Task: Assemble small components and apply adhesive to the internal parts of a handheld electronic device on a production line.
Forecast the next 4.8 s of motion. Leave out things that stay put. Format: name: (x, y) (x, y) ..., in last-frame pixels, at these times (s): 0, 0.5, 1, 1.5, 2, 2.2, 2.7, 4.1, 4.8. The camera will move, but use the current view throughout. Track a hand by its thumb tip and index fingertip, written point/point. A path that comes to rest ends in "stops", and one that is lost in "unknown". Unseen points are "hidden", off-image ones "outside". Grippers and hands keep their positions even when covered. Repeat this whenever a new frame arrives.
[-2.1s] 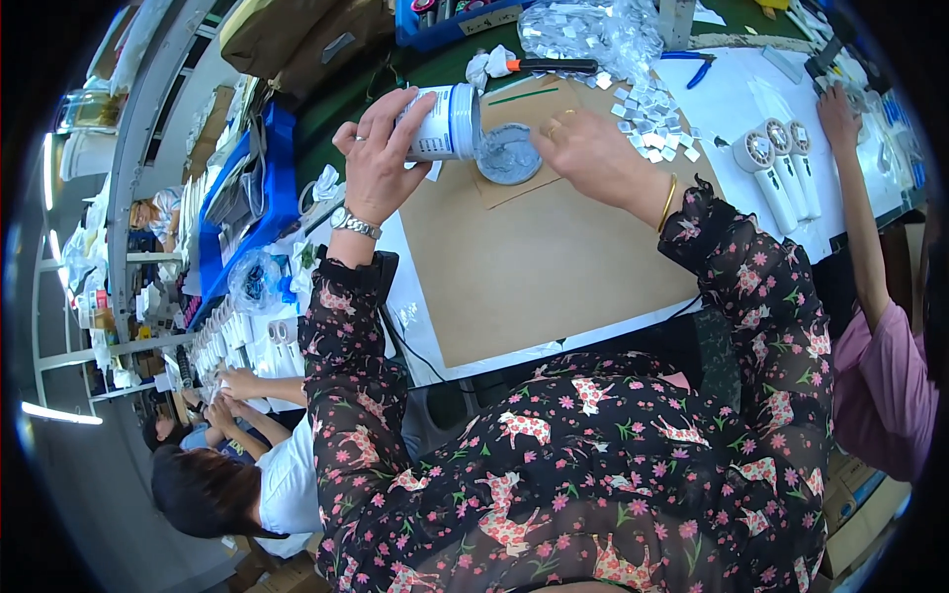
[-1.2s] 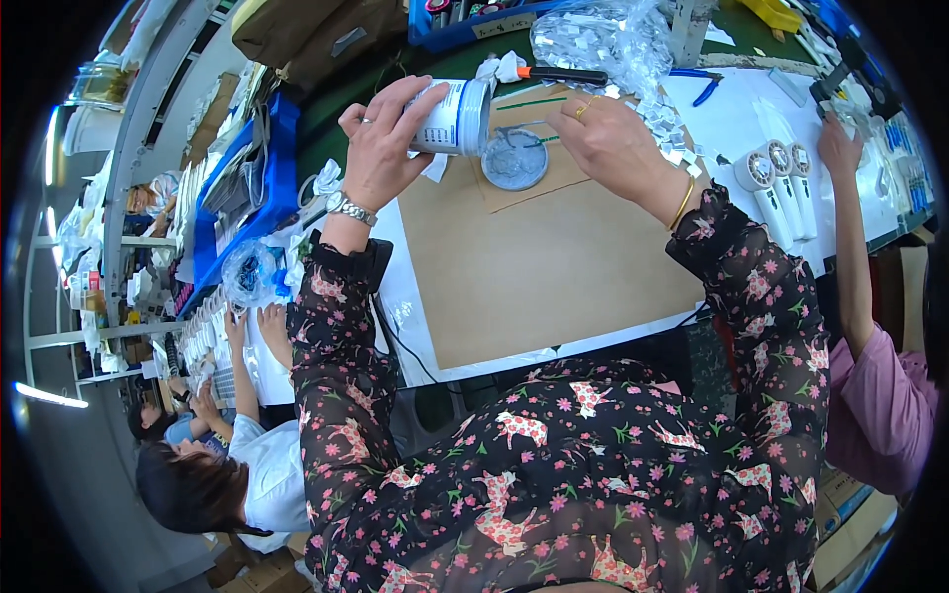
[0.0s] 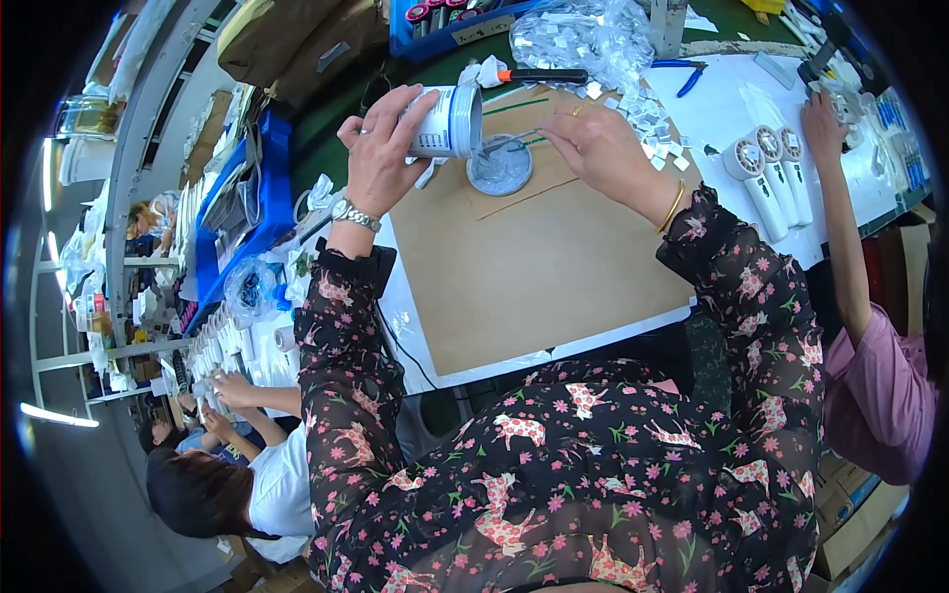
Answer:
jar of gray paste: (442, 122) (437, 122) (424, 139) (415, 175) (414, 191) (417, 191) (422, 189) (429, 185) (376, 195)
thin metal spatula: (513, 139) (513, 147) (502, 158) (494, 161) (487, 148) (488, 150) (492, 153) (469, 148) (381, 99)
left hand: (428, 153)/(438, 96) (425, 160)/(433, 101) (429, 174)/(398, 122) (431, 208)/(381, 165) (434, 220)/(384, 178) (435, 222)/(386, 179) (437, 223)/(389, 178) (448, 226)/(407, 170) (362, 224)/(374, 200)
right hand: (547, 133)/(543, 126) (550, 143)/(549, 139) (536, 160)/(536, 156) (536, 165)/(535, 162) (529, 152)/(528, 146) (531, 154)/(529, 150) (532, 160)/(533, 157) (495, 114)/(496, 101) (556, 216)/(547, 207)

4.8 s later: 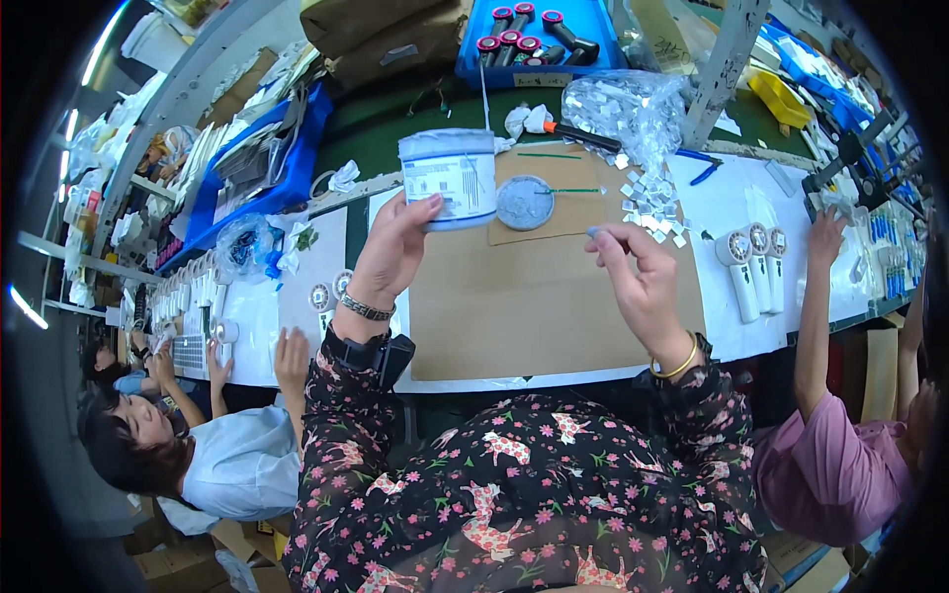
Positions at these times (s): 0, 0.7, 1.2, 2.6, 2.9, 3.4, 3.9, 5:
crumpled white tissue: hidden (486, 177) hidden (438, 190) (422, 191) (454, 275) (469, 292) (465, 318)
right hand: (602, 240)/(592, 233) (717, 314)/(711, 297) (758, 303)/(753, 290) (498, 272)/(483, 268) (488, 242)/(472, 236) (459, 274)/(436, 277) (476, 284)/(446, 296) (484, 300)/(442, 325)

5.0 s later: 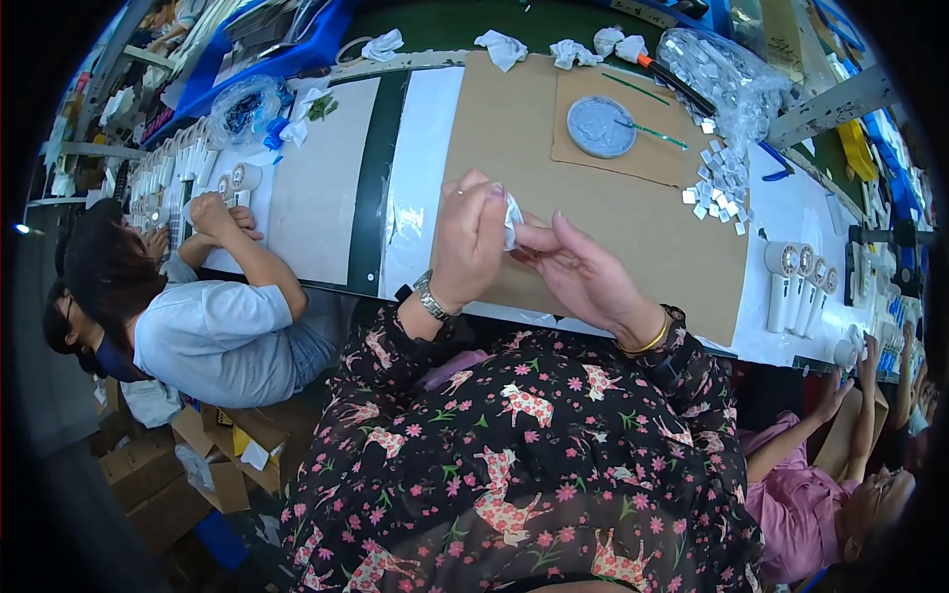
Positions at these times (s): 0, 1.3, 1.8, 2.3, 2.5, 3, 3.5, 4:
crumpled white tissue: (512, 221) (542, 123) (483, 124) (480, 159) (532, 209) (545, 204) (606, 178) (575, 196)
small crumpled white tissue: (574, 53) (526, 2) (519, 70) stops
left hand: (500, 193)/(505, 205) outside (472, 116)/(475, 106) (434, 171)/(474, 174) (478, 196)/(514, 187) (526, 198)/(526, 176) (576, 172)/(595, 180) (516, 179)/(523, 174)
right hand: (560, 208)/(492, 224) (523, 120)/(521, 120) (502, 112)/(460, 121) (488, 189)/(466, 196) (494, 212)/(487, 205) (572, 195)/(519, 202) (612, 200)/(607, 178) (584, 223)/(577, 205)

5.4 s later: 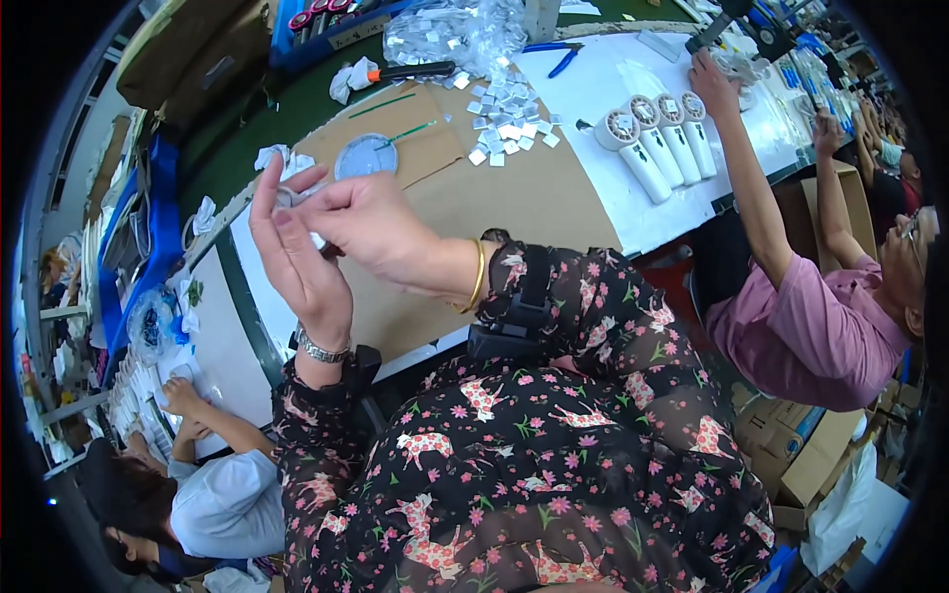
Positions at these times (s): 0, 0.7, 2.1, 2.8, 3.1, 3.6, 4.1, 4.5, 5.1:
green applicator stick: (408, 132) (408, 132) (408, 132) (408, 132) (408, 132) (414, 165) (395, 176) (405, 180) (401, 183)
white handheld fan: (632, 151) (632, 151) (607, 154) (326, 307) (310, 328) (298, 365) stops
white handheld fan: (654, 136) (654, 136) (643, 152) (348, 299) (323, 322) (267, 357) stops
white handheld fan: (675, 132) (675, 132) (680, 136) (387, 287) (348, 318) (340, 383) stops
white handheld fan: (695, 129) (695, 129) (697, 133) (422, 238) (394, 275) (397, 299) (391, 309) (398, 312) (403, 314)
left hand: (275, 206)/(284, 162) (290, 107)/(276, 110) (642, 193)/(650, 191) (376, 334)/(391, 321) (349, 359)/(387, 342) (365, 360)/(371, 323) (378, 307)/(374, 282) (386, 312)/(386, 294) (397, 319)/(394, 298)
right hand: (295, 220)/(286, 219) (606, 176)/(606, 175) (659, 150)/(681, 139) (422, 296)/(421, 256) (410, 330)/(400, 286) (436, 163)/(440, 142) (405, 180)/(411, 168) (413, 184)/(423, 178) (409, 184)/(412, 184)

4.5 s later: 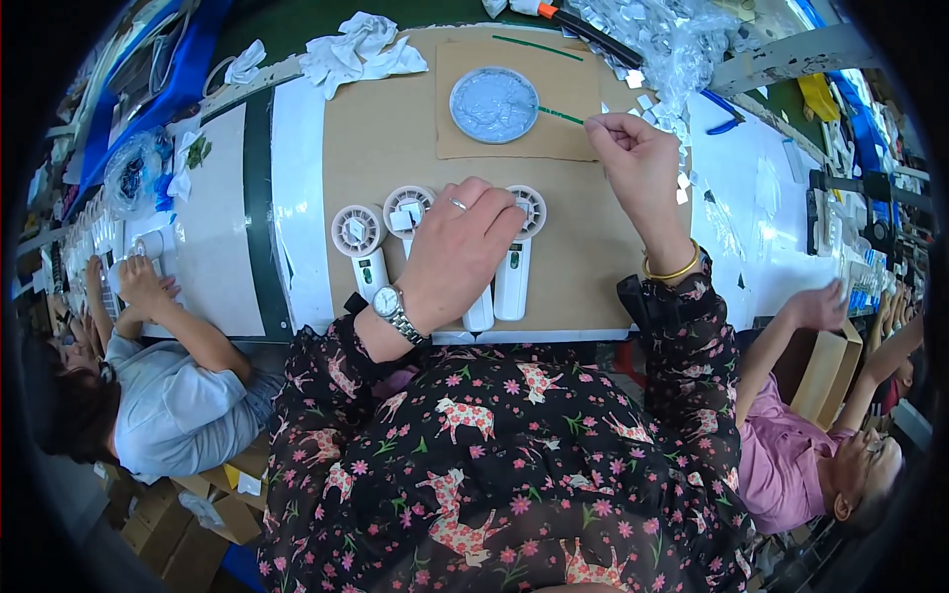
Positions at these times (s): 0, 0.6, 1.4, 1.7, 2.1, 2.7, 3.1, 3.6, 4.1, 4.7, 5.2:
green applicator stick: (558, 114) (548, 115) (556, 86) (556, 95) (543, 178) (520, 206) (520, 208) (522, 224) (545, 132) stops
white handheld fan: (516, 242) (520, 246) (496, 215) (487, 218) (477, 216) (477, 211) (478, 213) (479, 212) (511, 217) stops
left hand: (502, 236)/(517, 216) (511, 248)/(525, 226) (483, 229)/(500, 206) (477, 228)/(487, 211) (459, 229)/(469, 215) (456, 224)/(464, 214) (461, 221)/(464, 213) (460, 212)/(455, 208) (475, 215)/(462, 194) (501, 211)/(493, 162) (489, 215)/(479, 153)
right hand: (585, 125)/(589, 124) (576, 121)/(572, 122) (606, 110)/(598, 106) (617, 126)/(603, 122) (602, 200)/(597, 197) (561, 233)/(555, 217) (577, 246)/(564, 230) (582, 255)/(570, 243) (590, 166)/(591, 150) (661, 118)/(663, 103) (612, 166)/(611, 151)

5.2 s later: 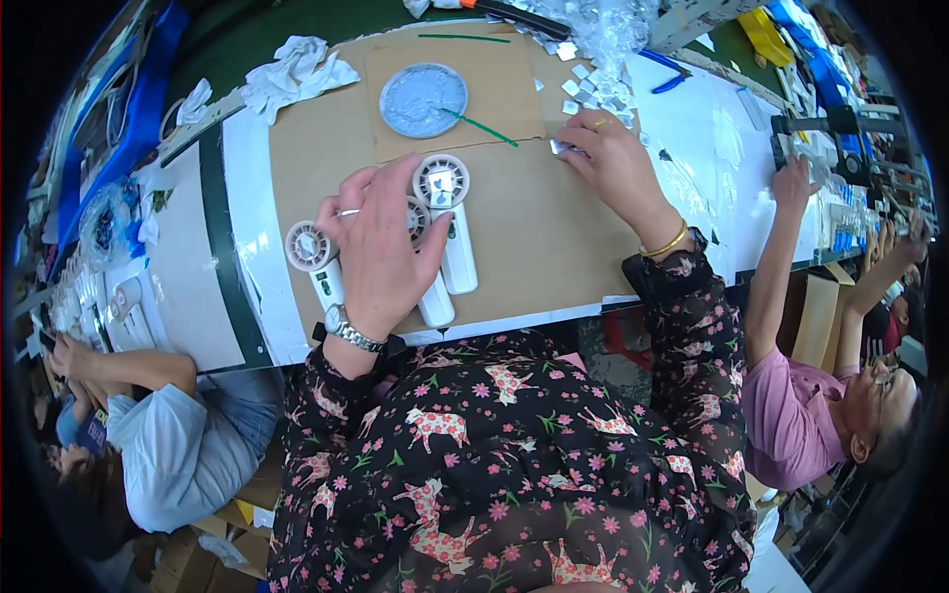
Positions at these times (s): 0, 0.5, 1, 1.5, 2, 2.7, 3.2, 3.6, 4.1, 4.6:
white handheld fan: (451, 213) (451, 213) (451, 213) (451, 213) (451, 213) (451, 213) (477, 247) (483, 271) (492, 297) (471, 257)
small silver square plate: (559, 147) (467, 174) (464, 192) (463, 194) (452, 199) (449, 204) (477, 215) (488, 264) (492, 305) (472, 227)
left hand: (437, 222)/(418, 160) (449, 217)/(434, 144) (461, 224)/(448, 150) (460, 221)/(454, 160) (450, 222)/(436, 158) (454, 228)/(440, 155) (475, 250)/(462, 173) (503, 289)/(463, 187) (501, 315)/(481, 232) (484, 270)/(444, 188)
right hand: (568, 154)/(566, 139) (478, 177)/(479, 163) (470, 190)/(472, 181) (463, 185)/(482, 175) (466, 227)/(478, 209) (470, 212)/(465, 199) (479, 225)/(489, 167) (481, 279)/(483, 206) (486, 308)/(490, 236) (467, 247)/(463, 203)

